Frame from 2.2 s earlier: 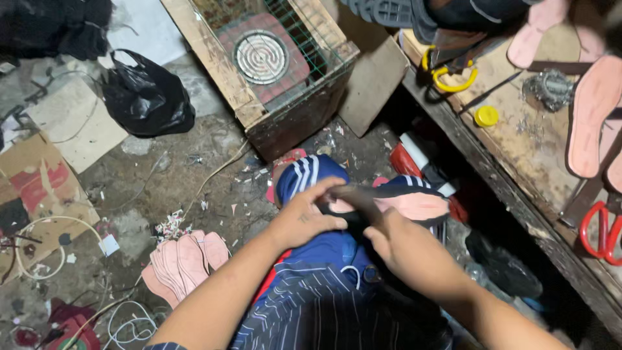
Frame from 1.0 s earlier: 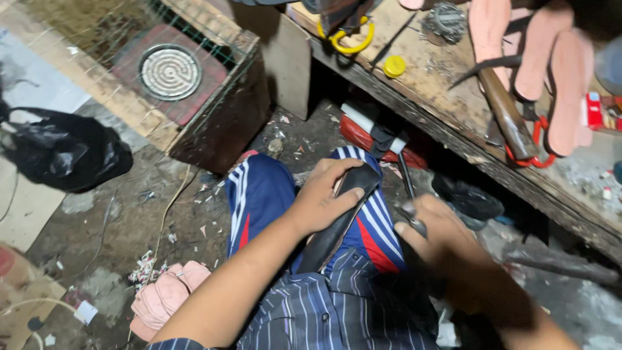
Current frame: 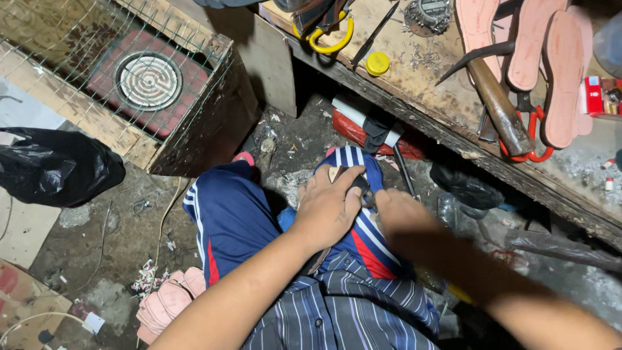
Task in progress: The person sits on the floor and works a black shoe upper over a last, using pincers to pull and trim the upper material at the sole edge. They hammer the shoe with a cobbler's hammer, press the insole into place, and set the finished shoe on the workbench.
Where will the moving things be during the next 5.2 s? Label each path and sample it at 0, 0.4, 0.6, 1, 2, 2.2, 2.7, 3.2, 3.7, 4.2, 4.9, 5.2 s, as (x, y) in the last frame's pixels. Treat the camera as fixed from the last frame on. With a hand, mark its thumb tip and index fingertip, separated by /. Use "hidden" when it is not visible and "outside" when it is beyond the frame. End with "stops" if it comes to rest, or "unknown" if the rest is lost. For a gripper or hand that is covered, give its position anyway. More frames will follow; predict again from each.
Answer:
black shoe on a wooden last: (335, 219) (333, 221) (335, 218) (335, 219) (316, 262) (321, 270) (313, 229) (337, 202) (295, 205) (290, 203) (294, 198) (294, 197)
cobbler's hammer with wooden handle: (496, 99) (496, 99) (496, 99) (496, 99) (496, 99) (496, 99) (496, 99) (500, 90) (427, 204) (399, 222) (377, 213) (371, 208)
metal pincers with grey handles: (371, 204) (374, 202) (376, 205) (364, 238) (346, 294) (349, 294) (365, 277) stops
left hand: (356, 196)/(360, 169) (359, 194)/(366, 176) (359, 202)/(366, 183) (338, 236)/(341, 206) (328, 274)/(321, 234) (327, 281)/(326, 244) (329, 240)/(319, 205) (354, 214)/(369, 172) (336, 218)/(333, 166) (336, 216)/(331, 169) (340, 212)/(315, 153) (340, 210)/(316, 156)
right hand: (373, 217)/(379, 207) (372, 222)/(381, 213) (375, 222)/(389, 218) (361, 252)/(365, 226) (353, 291)/(340, 265) (356, 294)/(363, 275) (371, 290)/(367, 254) (494, 110)/(513, 98) (424, 216)/(413, 218) (404, 238)/(417, 226) (387, 234)/(401, 219) (373, 225)/(392, 207)

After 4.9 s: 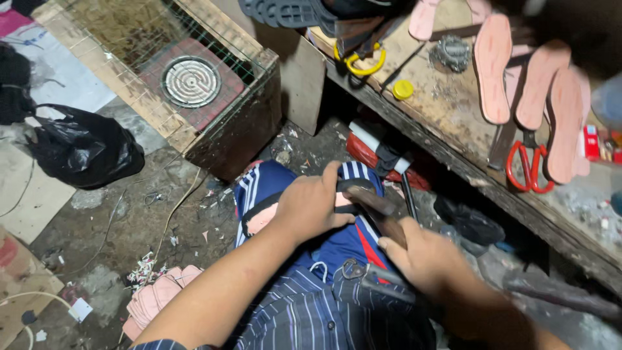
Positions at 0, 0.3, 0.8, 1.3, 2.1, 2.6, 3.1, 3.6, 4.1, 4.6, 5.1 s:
black shoe on a wooden last: (309, 205) (309, 204) (305, 206) (321, 192) (303, 200) (274, 219) (267, 229) (323, 177) (312, 187) (320, 198) (316, 188)
cobbler's hammer with wooden handle: (389, 224) (386, 216) (424, 215) (436, 245) (410, 230) (364, 194) (316, 196) (435, 229) (385, 197) (385, 201) (384, 217)
left hand: (350, 224)/(334, 166) (350, 222)/(335, 169) (353, 225)/(349, 169) (323, 212)/(318, 165) (309, 218)/(299, 173) (245, 200)/(249, 151) (224, 165)/(247, 168) (256, 149)/(274, 152) (286, 175)/(283, 172) (313, 213)/(300, 187) (308, 196)/(286, 184)
right hand: (393, 251)/(407, 239) (382, 239)/(400, 226) (422, 247)/(432, 243) (420, 249)/(427, 200) (413, 236)/(422, 202) (378, 223)/(380, 178) (339, 222)/(336, 182) (388, 224)/(401, 184) (393, 214)/(401, 179) (393, 220)/(398, 188) (392, 233)/(396, 203)

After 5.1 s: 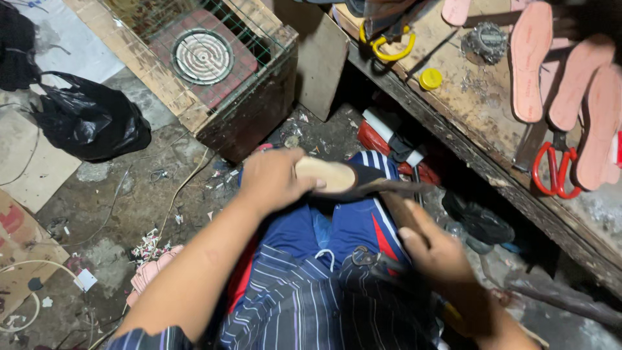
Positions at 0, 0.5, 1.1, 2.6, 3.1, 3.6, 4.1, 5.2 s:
black shoe on a wooden last: (328, 178) (328, 168) (337, 185) (344, 194) (334, 196) (338, 196) (299, 157) (288, 188)
cobbler's hammer with wooden handle: (402, 214) (405, 209) (418, 203) (450, 206) (408, 201) (446, 218) (550, 166) hidden
metal pincers with grey handles: (387, 266) (387, 266) (387, 266) (387, 266) (387, 266) (387, 266) (387, 266) (326, 230)
left hand: (320, 185)/(298, 171) (325, 168)/(304, 156) (326, 201)/(311, 175) (330, 236)/(320, 164) (318, 219)/(330, 177) (321, 224)/(335, 181) (287, 202)/(289, 145) (270, 167)/(310, 165)
right hand: (404, 229)/(410, 198) (399, 224)/(403, 206) (424, 224)/(429, 198) (445, 228)/(457, 196) (404, 230)/(413, 201) (443, 222)/(438, 197) (532, 188)/(560, 166) (326, 254)/(307, 231)

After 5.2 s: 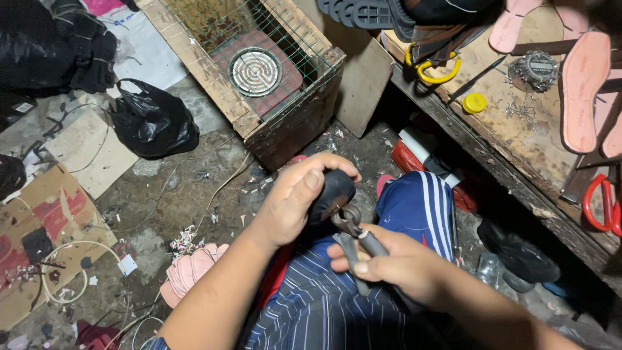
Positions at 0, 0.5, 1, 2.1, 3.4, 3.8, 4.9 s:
black shoe on a wooden last: (328, 197) (346, 202) (325, 185) (287, 181) (289, 226) (272, 219) (295, 231)
metal pincers with grey handles: (360, 243) (383, 264) (353, 230) (543, 143) (567, 163) stops
left hand: (316, 175)/(350, 178) (360, 211)/(367, 187) (326, 166)/(345, 163) (290, 177)/(283, 145) (287, 178)/(292, 173) (272, 181)/(278, 171) (294, 180)/(286, 159)
right hand: (358, 267)/(339, 243) (379, 272)/(357, 257) (342, 239)/(330, 236) (521, 157)/(550, 141) (311, 284)/(305, 241) outside outside

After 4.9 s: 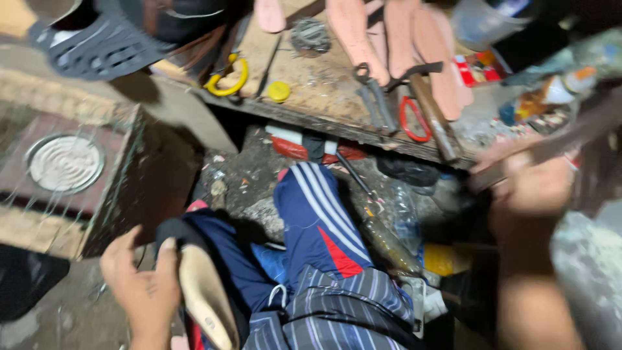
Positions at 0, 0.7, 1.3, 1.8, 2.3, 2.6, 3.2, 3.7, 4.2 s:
black shoe on a wooden last: (202, 287) (202, 274) (202, 274) (202, 274) (202, 274) (202, 274) (202, 274) (219, 262) (246, 262)
black strap with brown edges: (539, 151) (243, 229) (221, 254) (206, 254) (214, 233) (197, 254) (217, 242) (241, 269) (260, 264)
left hand: (167, 243)/(143, 230) (212, 239)/(224, 229) (213, 255)/(223, 246) (102, 270)/(134, 259) (29, 304)/(66, 291) (135, 274)/(143, 255) (195, 286)/(207, 281) (201, 282)/(213, 273) (214, 281)/(243, 247)
right hand: (529, 161)/(512, 161) (301, 255)/(288, 241) (279, 261)/(267, 240) (287, 235)/(288, 241) (290, 225)/(289, 230) (274, 226)/(271, 230) (259, 243)/(253, 246) (262, 249)/(256, 252) (260, 245)/(251, 235)

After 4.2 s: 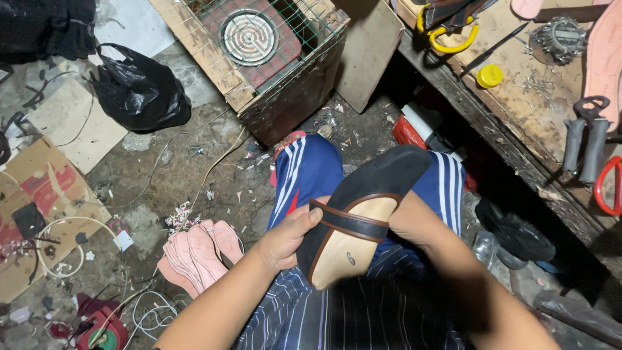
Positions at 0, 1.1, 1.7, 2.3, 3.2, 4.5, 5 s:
black shoe on a wooden last: (360, 216) (362, 191) (361, 190) (359, 190) (369, 185) (383, 186) (378, 185)
black strap with brown edges: (352, 225) (359, 177) (358, 179) (358, 178) (365, 176) (363, 186) (360, 185)
red-handled scissors: (610, 181) (610, 181) (610, 181) (610, 181) (610, 181) (610, 181) outside
left hand: (315, 212)/(344, 202) (352, 219)/(355, 171) (354, 216)/(357, 173) (356, 216)/(359, 176) (356, 213)/(350, 185) (354, 207)/(348, 180) (351, 205)/(346, 178)
right hand: (361, 209)/(355, 197) (371, 184)/(366, 177) (371, 186)/(368, 178) (375, 190)/(368, 182) (371, 216)/(373, 197) outside (619, 190)/outside

